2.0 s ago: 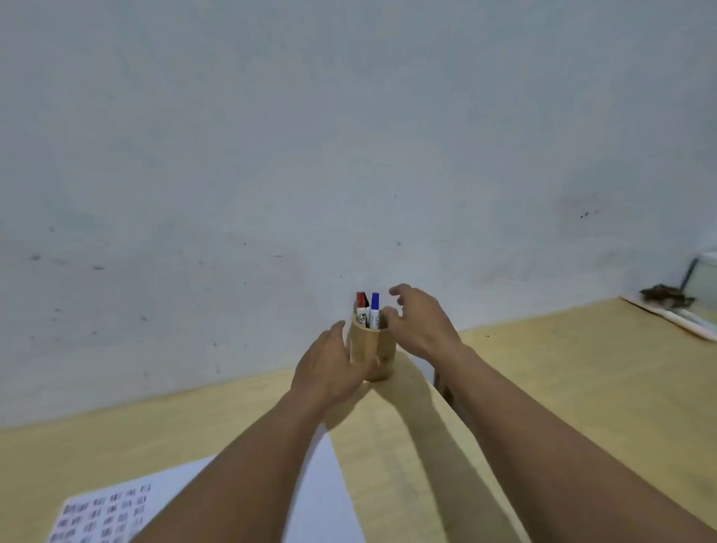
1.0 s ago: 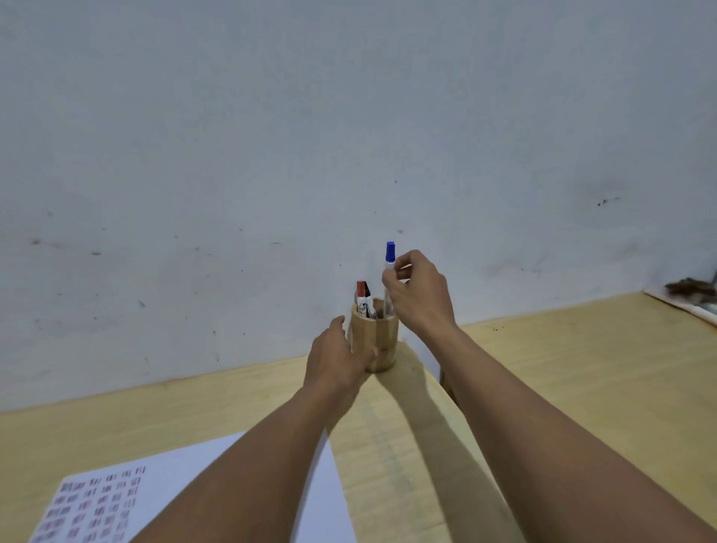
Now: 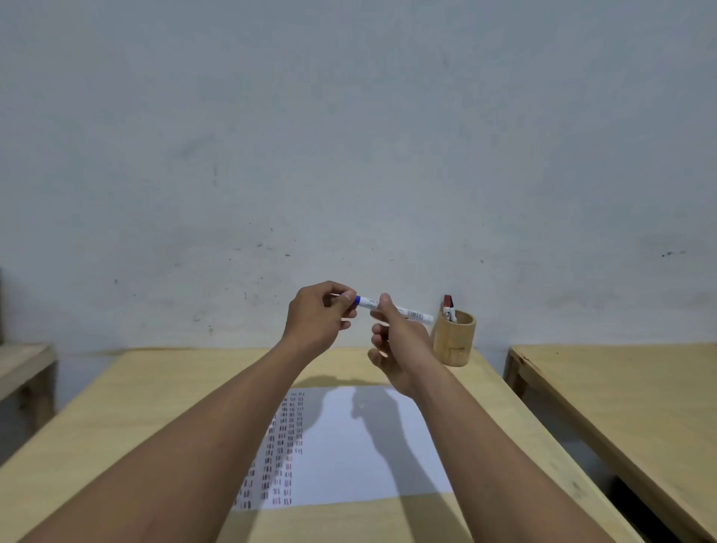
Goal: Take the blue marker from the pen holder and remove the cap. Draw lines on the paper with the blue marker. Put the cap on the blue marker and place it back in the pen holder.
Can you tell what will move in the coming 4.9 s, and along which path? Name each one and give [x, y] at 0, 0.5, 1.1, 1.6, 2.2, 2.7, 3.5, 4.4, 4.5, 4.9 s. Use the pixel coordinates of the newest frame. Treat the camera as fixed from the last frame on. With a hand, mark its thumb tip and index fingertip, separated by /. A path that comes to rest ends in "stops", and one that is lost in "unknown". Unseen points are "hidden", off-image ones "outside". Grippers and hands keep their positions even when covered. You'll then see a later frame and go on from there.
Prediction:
blue marker: [391, 310] [352, 329] [328, 378] [329, 413] [327, 416] [340, 402] [356, 374] [363, 364] [369, 364] [430, 341]
blue marker cap: [354, 300] [310, 327] [268, 368] [234, 401] [234, 401] [234, 401] [295, 380] [341, 354] [350, 348] [424, 312]
left hand: [346, 295]/[354, 299] [302, 320]/[308, 329] [231, 402]/[246, 394] [230, 431]/[228, 424] [233, 435]/[232, 410] [239, 396]/[220, 373] [291, 367]/[298, 368] [336, 339]/[341, 342] [345, 331]/[352, 336] [379, 323]/[391, 328]
right hand: [380, 296]/[366, 317] [334, 322]/[329, 329] [301, 383]/[300, 394] [305, 426]/[313, 440] [306, 431]/[319, 447] [313, 412]/[320, 420] [336, 366]/[332, 376] [366, 375]/[359, 363] [368, 367]/[367, 361] [425, 336]/[426, 349]

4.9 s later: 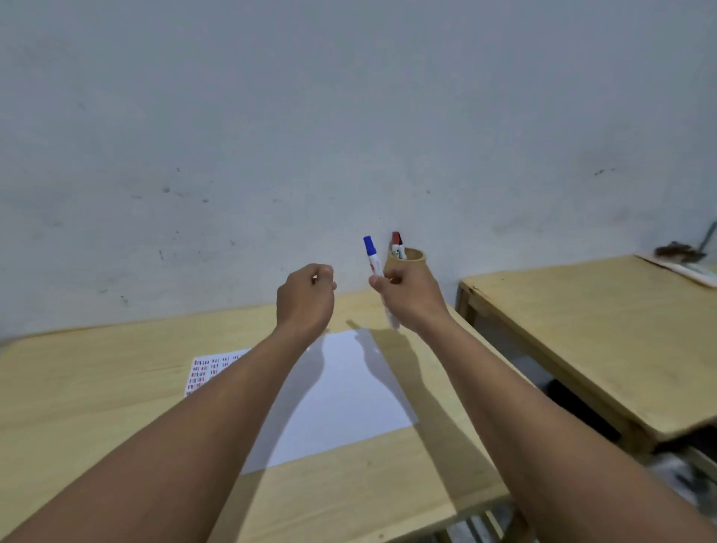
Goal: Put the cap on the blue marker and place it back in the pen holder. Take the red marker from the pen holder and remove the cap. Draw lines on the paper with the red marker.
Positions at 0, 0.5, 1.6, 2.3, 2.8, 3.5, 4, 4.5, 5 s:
blue marker: [379, 278] [423, 225] hidden hidden hidden [417, 253] stops
blue marker cap: [369, 245] [435, 199] hidden hidden hidden [420, 241] stops
red marker: [399, 251] [399, 251] [399, 251] [405, 227] [368, 230] [313, 269] [280, 294] [278, 331] [277, 370]
red marker cap: [397, 237] [397, 237] [397, 237] [402, 210] [349, 220] hidden hidden hidden [167, 381]
left hand: [321, 266]/[335, 270] [410, 283]/[377, 261] [399, 286]/[393, 270] [395, 284]/[388, 265] [353, 219]/[357, 211] [260, 260]/[267, 267] [185, 330]/[189, 332] [169, 379]/[164, 354] [155, 416]/[169, 406]
right hand: [373, 273]/[375, 287] [426, 217]/[426, 217] [401, 241]/[407, 253] [404, 220]/[407, 226] [371, 227]/[372, 229] [281, 259]/[275, 271] [245, 297]/[241, 308] [246, 348]/[246, 357] [250, 395]/[259, 410]

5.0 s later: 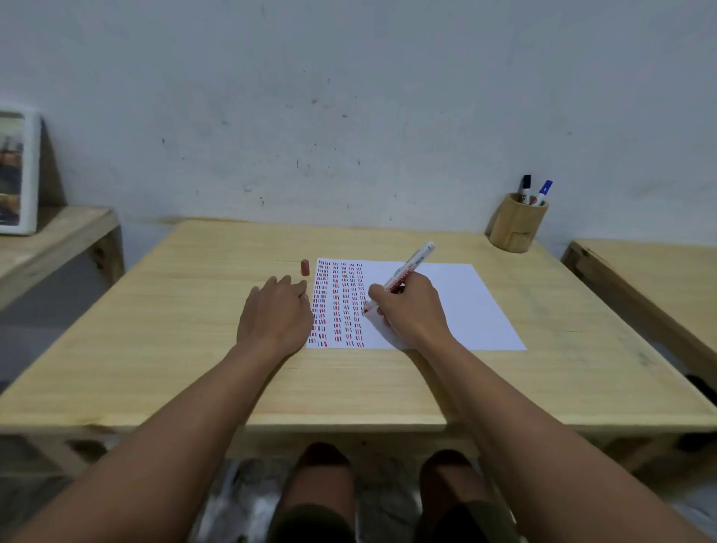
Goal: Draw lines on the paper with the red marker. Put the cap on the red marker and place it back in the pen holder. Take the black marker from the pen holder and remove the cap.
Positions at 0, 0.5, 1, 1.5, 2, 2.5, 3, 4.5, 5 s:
red marker: [400, 275] [398, 277] [412, 262] [414, 244] [449, 210] [459, 215] [497, 205] [530, 194] [530, 194]
red marker cap: [305, 268] [305, 268] [329, 252] [356, 234] [387, 214] [421, 207] [486, 171] [538, 180] [538, 180]
left hand: [297, 291]/[302, 289] [298, 289]/[302, 283] [303, 257]/[288, 238] [315, 240]/[324, 247] [381, 204]/[384, 209] [418, 195]/[423, 202] [459, 154]/[466, 174] [527, 226]/[510, 215] [519, 229]/[509, 216]
right hand: [375, 291]/[381, 306] [375, 293]/[386, 310] [383, 275]/[388, 288] [391, 246]/[386, 256] [426, 208]/[419, 214] [445, 209]/[478, 216] [491, 199]/[488, 206] [535, 194]/[534, 196] [536, 186]/[535, 190]

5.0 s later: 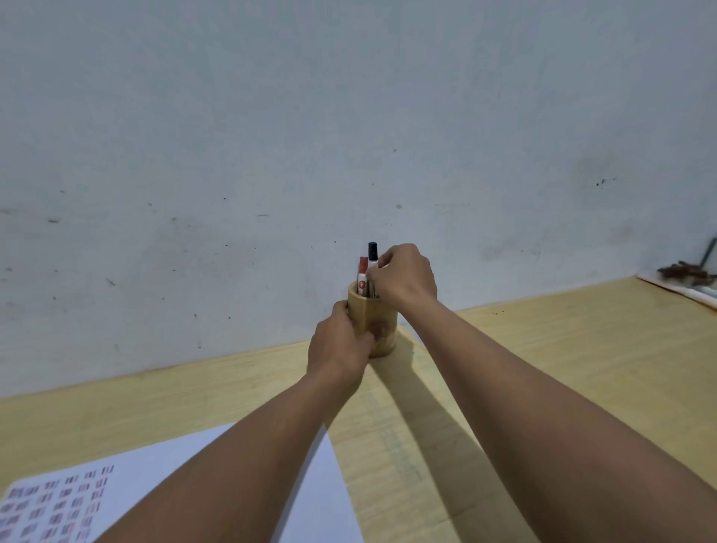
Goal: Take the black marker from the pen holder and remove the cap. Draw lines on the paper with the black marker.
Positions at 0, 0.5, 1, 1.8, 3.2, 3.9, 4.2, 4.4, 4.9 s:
black marker: [372, 275] [350, 246] [210, 284] [90, 377] outside outside outside [144, 515] [132, 495]
black marker cap: [372, 251] [340, 198] [176, 256] outside outside outside outside outside outside
left hand: [371, 330]/[358, 312] [304, 283]/[308, 257] [185, 262]/[193, 255] outside/[14, 389] outside outside outside outside outside
right hand: [379, 271]/[378, 276] [343, 224]/[346, 220] [234, 268]/[237, 251] [34, 362]/outside outside outside outside outside [91, 503]/[87, 520]

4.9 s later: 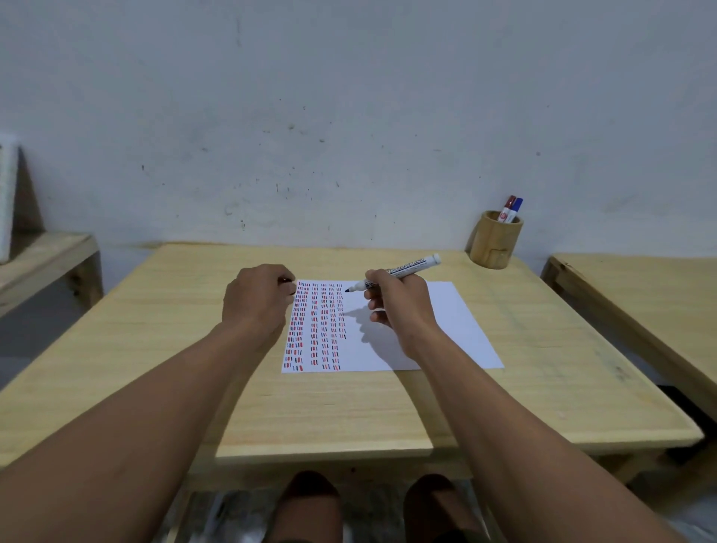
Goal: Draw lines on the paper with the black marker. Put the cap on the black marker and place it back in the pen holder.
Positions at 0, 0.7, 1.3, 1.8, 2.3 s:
black marker: [394, 273] [423, 241] [426, 244] [454, 212] [538, 181]
black marker cap: [286, 280] [370, 243] [383, 236] [448, 179] [558, 148]
left hand: [287, 283]/[292, 281] [365, 236]/[368, 241] [380, 222]/[385, 229] [410, 165]/[419, 187] [500, 241]/[479, 224]
right hand: [371, 276]/[364, 285] [399, 234]/[393, 243] [406, 231]/[445, 247] [451, 211]/[447, 220] [544, 172]/[543, 169]

